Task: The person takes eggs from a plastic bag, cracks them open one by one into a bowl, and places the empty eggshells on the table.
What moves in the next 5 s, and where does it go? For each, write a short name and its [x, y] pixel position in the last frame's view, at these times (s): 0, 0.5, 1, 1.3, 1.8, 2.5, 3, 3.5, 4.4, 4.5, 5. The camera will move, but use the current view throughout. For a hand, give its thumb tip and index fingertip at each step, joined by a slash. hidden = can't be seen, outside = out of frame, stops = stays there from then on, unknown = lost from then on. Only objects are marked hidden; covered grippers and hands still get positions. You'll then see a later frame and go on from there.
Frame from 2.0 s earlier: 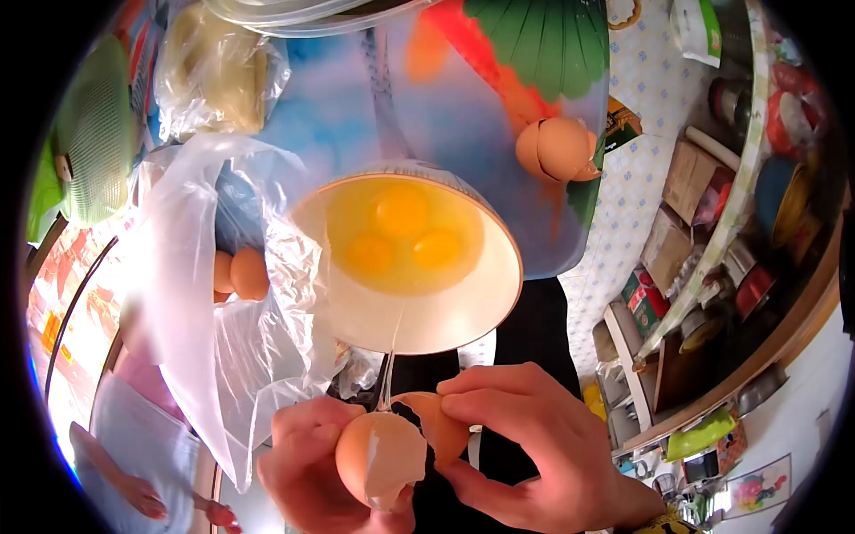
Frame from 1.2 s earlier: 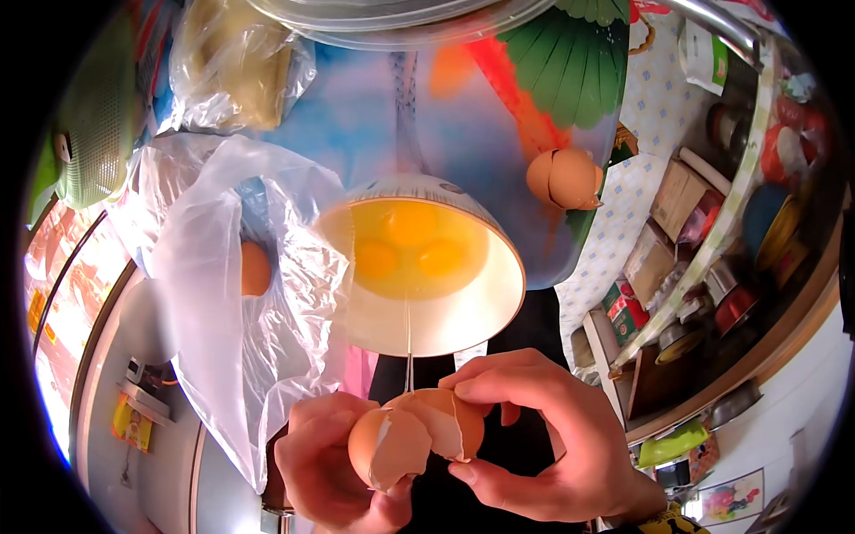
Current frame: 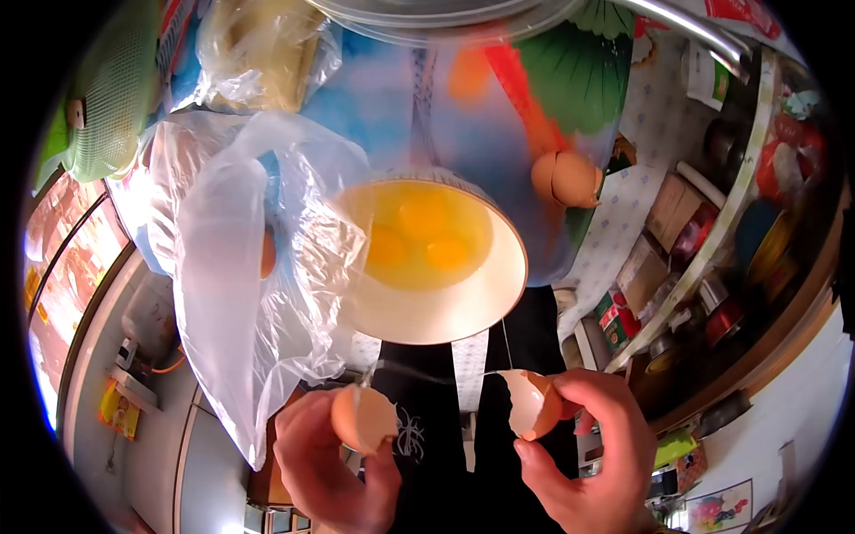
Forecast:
cracked brown eggshell: [363, 418] [366, 413] [426, 414] [417, 417] [412, 420] [411, 417] [407, 443] [399, 461] [390, 481] [394, 493] [359, 484]
left hand: [381, 437]/[303, 397] [367, 420]/[302, 395] [417, 443]/[363, 380] [406, 443]/[366, 384] [406, 441]/[371, 386] [415, 449]/[376, 380] [418, 469]/[371, 406] [413, 489]/[368, 429] [365, 475]/[361, 432] [354, 466]/[355, 430] [363, 508]/[330, 454]
right hand: [526, 435]/[563, 379] [541, 455]/[585, 392] [493, 444]/[501, 371] [461, 424]/[468, 353] [444, 442]/[433, 382] [450, 431]/[434, 392] [452, 416]/[437, 404] [424, 459]/[417, 418] [439, 350]/[438, 335] [442, 344]/[444, 327] [463, 345]/[453, 259]

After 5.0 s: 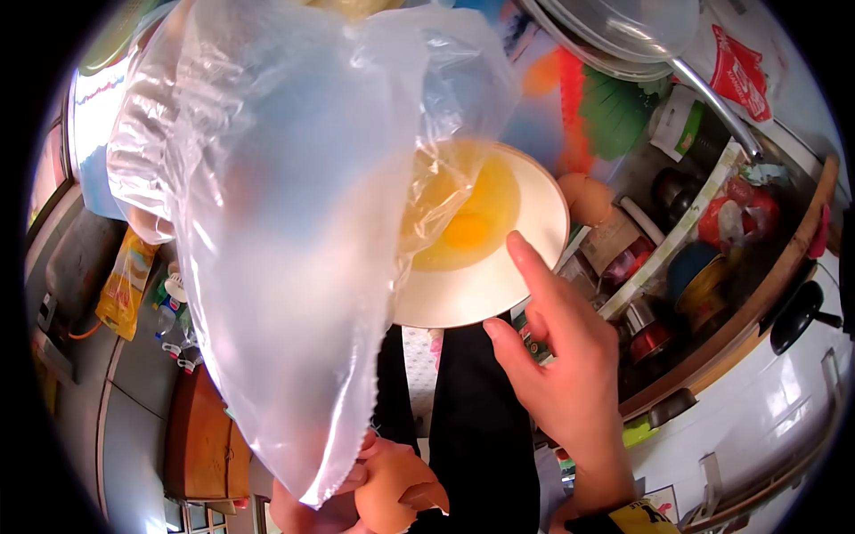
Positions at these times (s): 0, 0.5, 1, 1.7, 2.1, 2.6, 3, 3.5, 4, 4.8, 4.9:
cracked brown eggshell: [397, 490] [454, 435] [473, 389] [586, 381] [628, 279] [596, 217] [590, 212] [577, 210] [575, 203] [606, 221] [606, 221]
left hand: [394, 518]/[363, 459] [441, 461]/[384, 400] [453, 419]/[383, 370] [545, 404]/[514, 358] [622, 329]/[593, 275] [590, 259]/[535, 197] [592, 250]/[529, 191] [590, 258]/[535, 191] [579, 269]/[534, 199] [447, 411]/[444, 358] [420, 419]/[427, 375]
right hand: [490, 327]/[515, 238] [515, 354]/[512, 306] [548, 365]/[539, 289] [586, 404]/[590, 352] [634, 274]/[630, 255] [606, 208]/[599, 196] [600, 200]/[596, 192] [587, 201]/[590, 190] [589, 211]/[603, 177] [487, 315]/[483, 293] [411, 278]/[396, 252]

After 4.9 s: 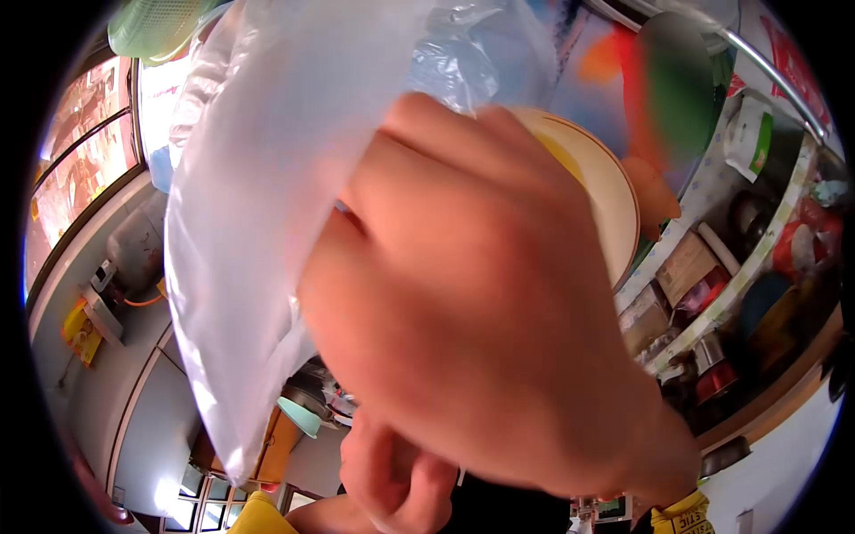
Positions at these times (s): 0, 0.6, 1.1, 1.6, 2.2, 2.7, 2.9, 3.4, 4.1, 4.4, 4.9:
brown egg: hidden hidden hidden [690, 367] [598, 352] [602, 367] [599, 337] [568, 330] [516, 309] [520, 305] [520, 296]
clear plastic bag of eggs: [274, 187] [313, 160] [304, 274] [431, 160] stops
left hand: [436, 430]/[443, 380] [361, 388]/[360, 337] [377, 347]/[385, 300] [404, 339]/[389, 299] [409, 268]/[423, 225] [408, 268]/[418, 224] [411, 263]/[424, 224] [449, 368]/[383, 316] [529, 359]/[462, 246] [513, 338]/[474, 246] [520, 327]/[476, 232]
right hand: [434, 262]/[416, 229] [358, 205]/[328, 170] [377, 266]/[334, 226] [646, 366]/[670, 300] [565, 341]/[583, 304] [572, 359]/[612, 314] [560, 332]/[603, 288] [608, 340]/[578, 233] [566, 349]/[528, 250] [577, 340]/[548, 242] [572, 327]/[535, 237]

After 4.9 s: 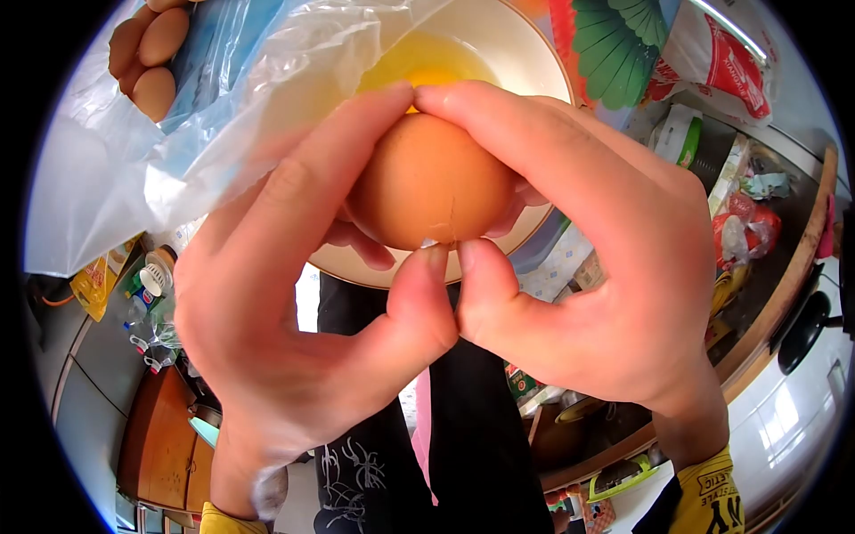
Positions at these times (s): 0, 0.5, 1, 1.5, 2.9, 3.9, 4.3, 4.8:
brown egg: [430, 180] [422, 175] [415, 163] [400, 167] [362, 293] [307, 289] [351, 264] [526, 297]
left hand: [432, 225]/[373, 91] [410, 214]/[371, 95] [387, 220]/[345, 94] [313, 237]/[285, 96] [352, 352]/[281, 242] [245, 302]/[307, 267] [329, 327]/[313, 260] [544, 363]/[428, 211]
right hand: [509, 239]/[451, 102] [475, 228]/[423, 99] [499, 212]/[422, 84] [525, 199]/[446, 129] [503, 296]/[476, 264] [476, 320]/[525, 164] [492, 324]/[561, 172] [544, 409]/[592, 271]

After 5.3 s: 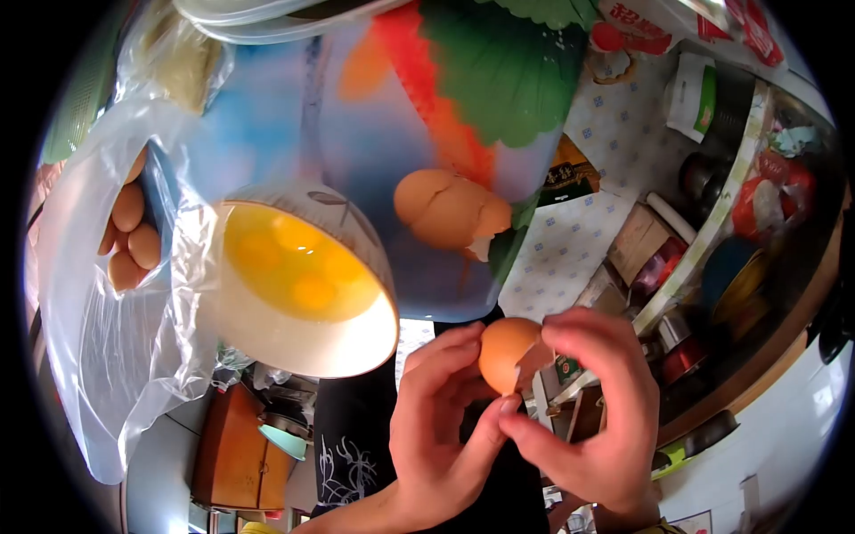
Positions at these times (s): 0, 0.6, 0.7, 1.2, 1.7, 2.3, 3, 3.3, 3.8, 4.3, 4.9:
brown egg: [514, 355] [534, 245] [525, 239] [511, 216] [485, 217] hidden hidden hidden hidden hidden hidden
clear plastic bag of eggs: [127, 280] [127, 280] [127, 280] [127, 280] [127, 280] [127, 280] [127, 280] [127, 280] [108, 328] [109, 296] [106, 305]
left hand: [512, 406]/[460, 339] [455, 358]/[509, 275] [413, 281]/[478, 175] [394, 243]/[440, 164] [394, 246]/[443, 164] [384, 456]/[383, 429] [148, 437]/[158, 426] [149, 442]/[148, 424] [173, 390]/[178, 372] [190, 366]/[186, 361] [182, 363]/[180, 333]
right hand: [507, 420]/[547, 333] [525, 285]/[554, 212] [515, 283]/[544, 210] [499, 269]/[533, 191] [486, 268]/[530, 184] [252, 480]/[223, 399] [186, 378]/[169, 330] [172, 397]/[150, 348] [150, 376]/[129, 328] [142, 352]/[126, 309] [142, 339]/[127, 299]

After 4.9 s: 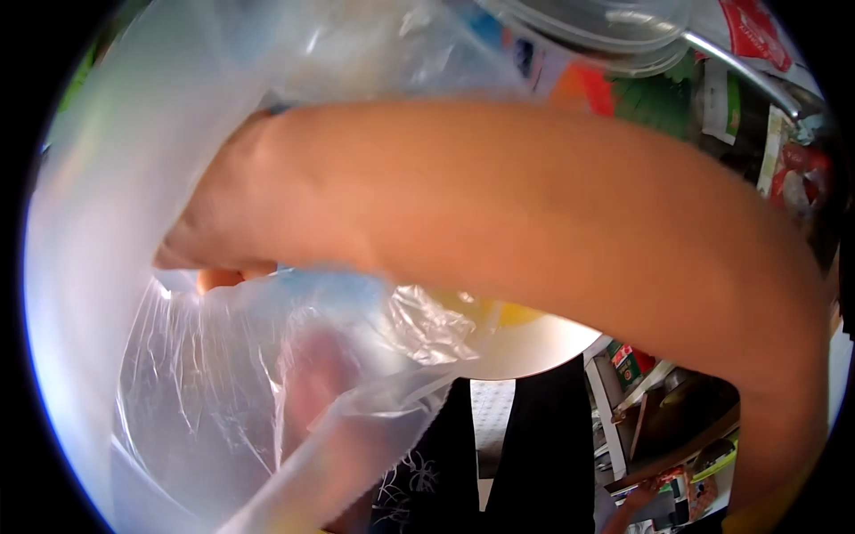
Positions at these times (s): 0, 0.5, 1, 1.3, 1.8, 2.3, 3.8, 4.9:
brown egg: hidden outside [604, 403] [624, 398] [616, 382] [582, 383] [497, 323] [600, 367]
clear plastic bag of eggs: [234, 320] [298, 270] [244, 286] stops
left hand: [367, 384]/[349, 350] [384, 392]/[387, 344] [436, 307]/[446, 286] [431, 320]/[417, 266] [413, 322]/[426, 274] [416, 312]/[434, 272] [371, 352]/[366, 312] [461, 387]/[471, 379]
right hand: [309, 360]/[276, 312] [401, 522]/outside [609, 380]/[580, 360] [632, 409]/[624, 348] [586, 378]/[619, 323] [562, 385]/[585, 340] [550, 321]/[562, 202] [555, 415]/[661, 314]

